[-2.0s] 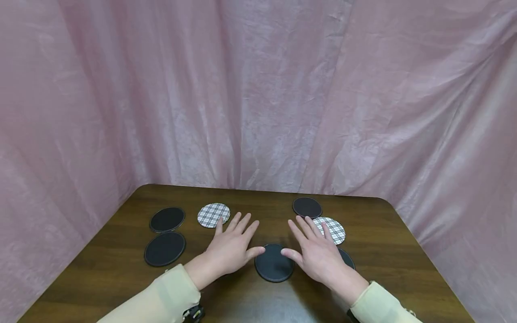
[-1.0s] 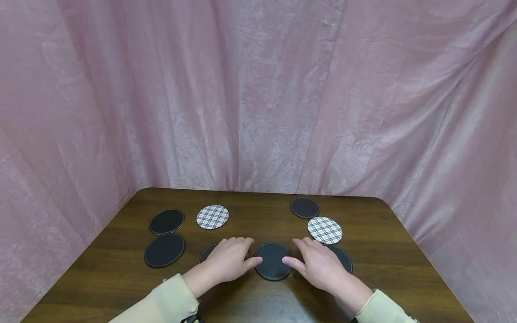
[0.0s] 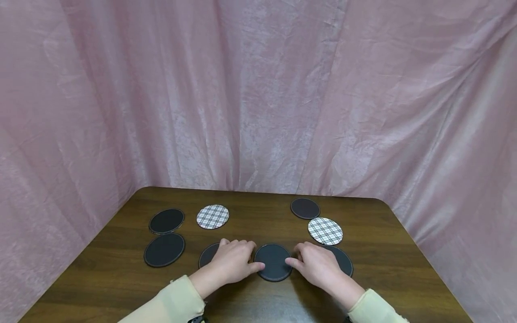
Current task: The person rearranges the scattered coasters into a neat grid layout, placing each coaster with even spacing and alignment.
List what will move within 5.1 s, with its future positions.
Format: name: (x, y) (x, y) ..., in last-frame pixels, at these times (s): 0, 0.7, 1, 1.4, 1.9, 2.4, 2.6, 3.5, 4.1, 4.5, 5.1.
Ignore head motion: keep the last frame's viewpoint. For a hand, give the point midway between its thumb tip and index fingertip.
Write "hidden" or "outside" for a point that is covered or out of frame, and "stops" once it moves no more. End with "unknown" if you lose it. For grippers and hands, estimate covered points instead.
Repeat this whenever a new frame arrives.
round black coaster: (274, 262) (274, 262) (273, 262) (274, 262) (274, 263) (274, 261) (275, 261) (273, 250) stops
right hand: (288, 258) (287, 258) (286, 257) (285, 257) (285, 254) (286, 253) (287, 251) (285, 243) stops

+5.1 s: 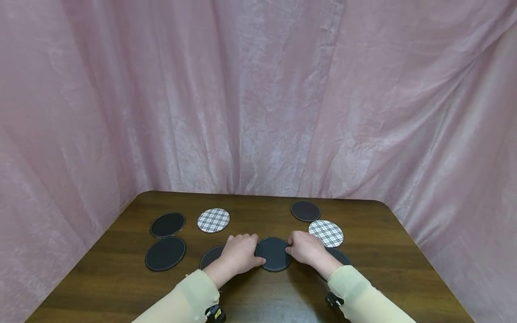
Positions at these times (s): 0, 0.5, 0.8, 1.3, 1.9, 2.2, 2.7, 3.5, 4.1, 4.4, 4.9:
left hand: (259, 253) (268, 250) (279, 252) (296, 258) (308, 259) (309, 256) (310, 265) stops
right hand: (286, 248) (295, 243) (307, 245) (325, 249) (338, 254) (344, 255) (347, 263) (345, 263) (346, 265) (346, 263) (346, 258)

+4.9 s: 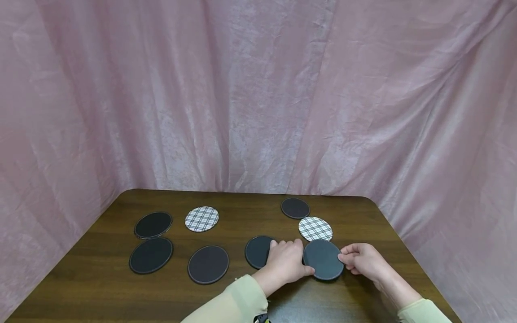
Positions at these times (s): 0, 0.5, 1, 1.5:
round black coaster: (324, 259) (313, 249) (299, 238) (284, 227)
left hand: (304, 261) (295, 252) (282, 239) (269, 228)
right hand: (336, 254) (325, 247) (311, 236) (296, 225)

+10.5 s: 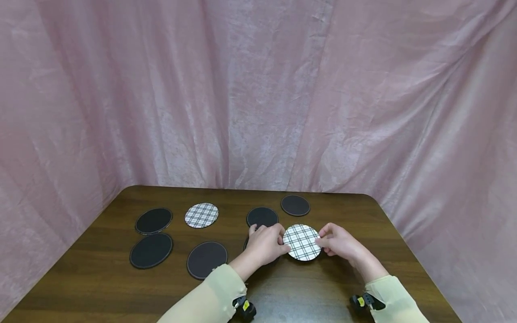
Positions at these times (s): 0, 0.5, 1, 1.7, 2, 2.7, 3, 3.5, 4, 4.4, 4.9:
left hand: (284, 242) (284, 246) (285, 247) (283, 247) (283, 248) (278, 245) (277, 246) (277, 246) (277, 245) (279, 237) (280, 210)
right hand: (314, 238) (314, 242) (315, 242) (313, 243) (312, 243) (310, 242) (309, 242) (310, 244) (309, 244) (312, 231) (312, 211)

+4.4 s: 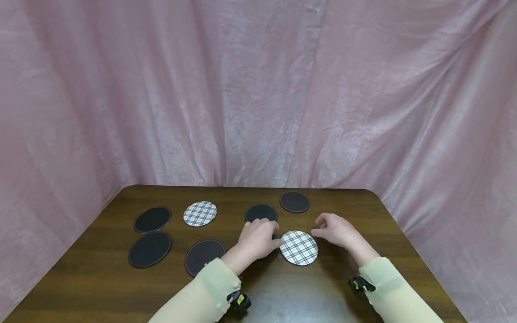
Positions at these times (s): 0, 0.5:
left hand: (278, 234) (278, 207)
right hand: (311, 228) (311, 207)

